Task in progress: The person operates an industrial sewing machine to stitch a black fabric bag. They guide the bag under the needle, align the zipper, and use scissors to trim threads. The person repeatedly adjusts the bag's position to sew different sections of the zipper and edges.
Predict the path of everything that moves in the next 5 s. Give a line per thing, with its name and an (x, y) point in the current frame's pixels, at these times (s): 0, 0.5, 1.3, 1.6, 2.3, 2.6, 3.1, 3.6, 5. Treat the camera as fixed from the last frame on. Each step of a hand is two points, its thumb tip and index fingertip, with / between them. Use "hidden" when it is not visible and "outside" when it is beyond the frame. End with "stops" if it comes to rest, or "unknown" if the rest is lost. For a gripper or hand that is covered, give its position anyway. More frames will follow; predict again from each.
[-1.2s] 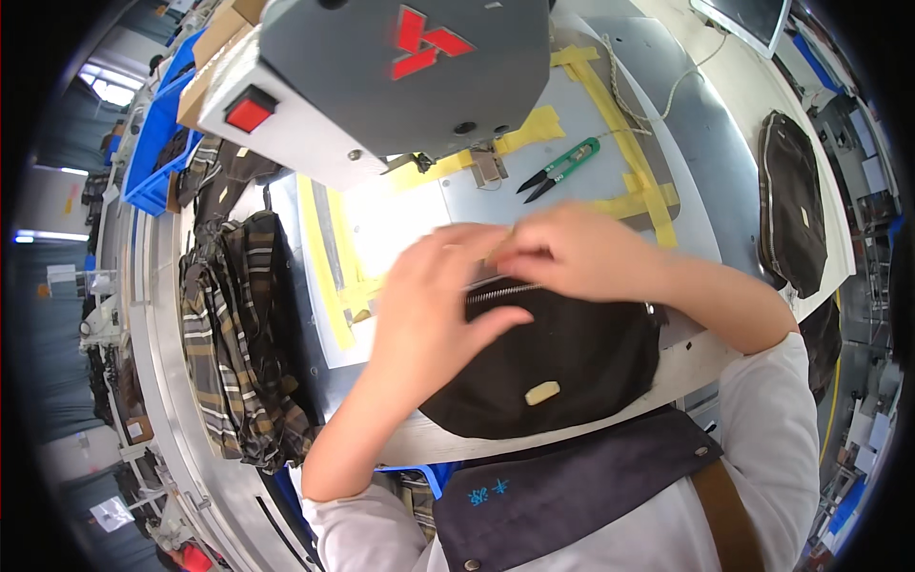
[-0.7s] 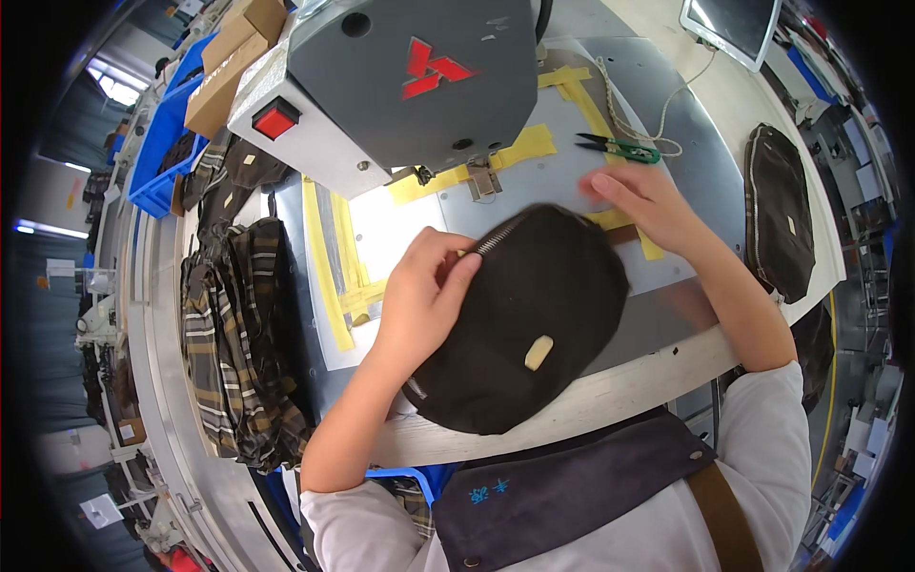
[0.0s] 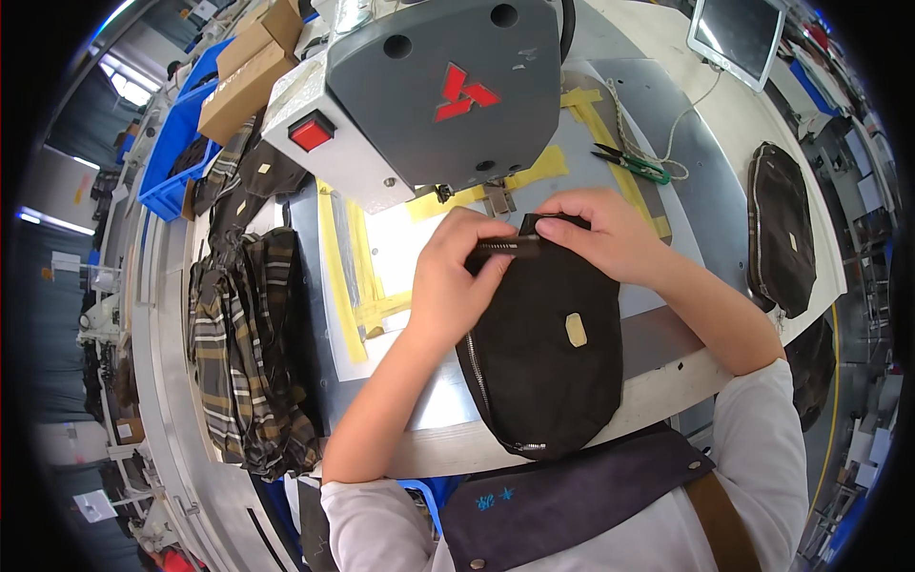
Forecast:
black zippered fabric bag: (543, 340) (546, 341) (550, 355) (561, 361) (558, 348) (555, 342) (559, 345) (552, 342) (550, 347)
left hand: (505, 255)/(506, 231) (512, 260)/(507, 253) (506, 248)/(507, 247) (518, 255)/(524, 248) (532, 259)/(524, 245) (526, 267)/(526, 253) (513, 276)/(519, 260) (506, 271)/(506, 253) (519, 270)/(509, 259)
right hand: (540, 232)/(533, 228) (532, 251)/(527, 244) (544, 277)/(540, 269) (558, 257)/(552, 247) (558, 241)/(554, 235) (549, 238)/(544, 213) (539, 257)/(537, 247) (545, 266)/(539, 257) (534, 258)/(537, 243)

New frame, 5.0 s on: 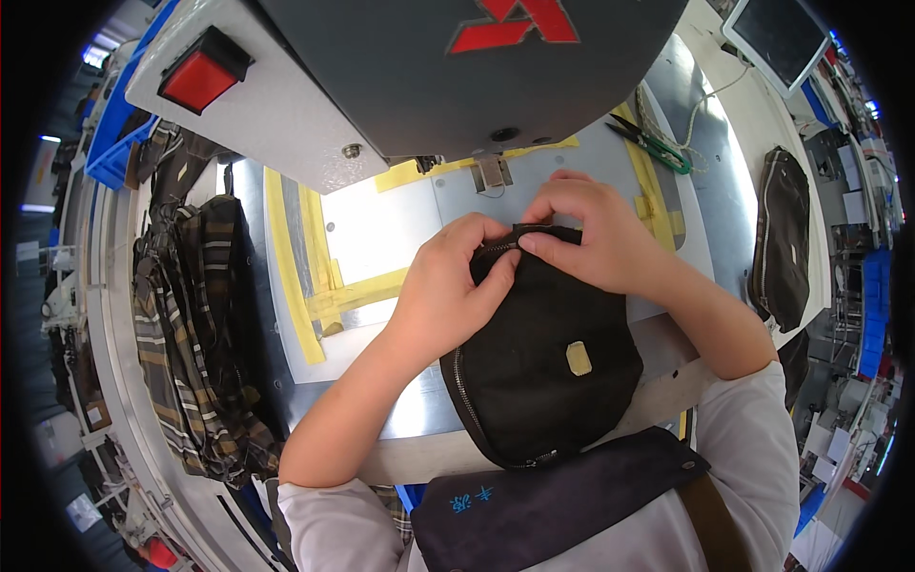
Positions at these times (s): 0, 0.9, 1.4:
left hand: (510, 258)/(497, 243) (500, 271)/(504, 257) (515, 268)/(497, 265)
right hand: (529, 245)/(534, 227) (545, 269)/(539, 266) (528, 251)/(534, 242)

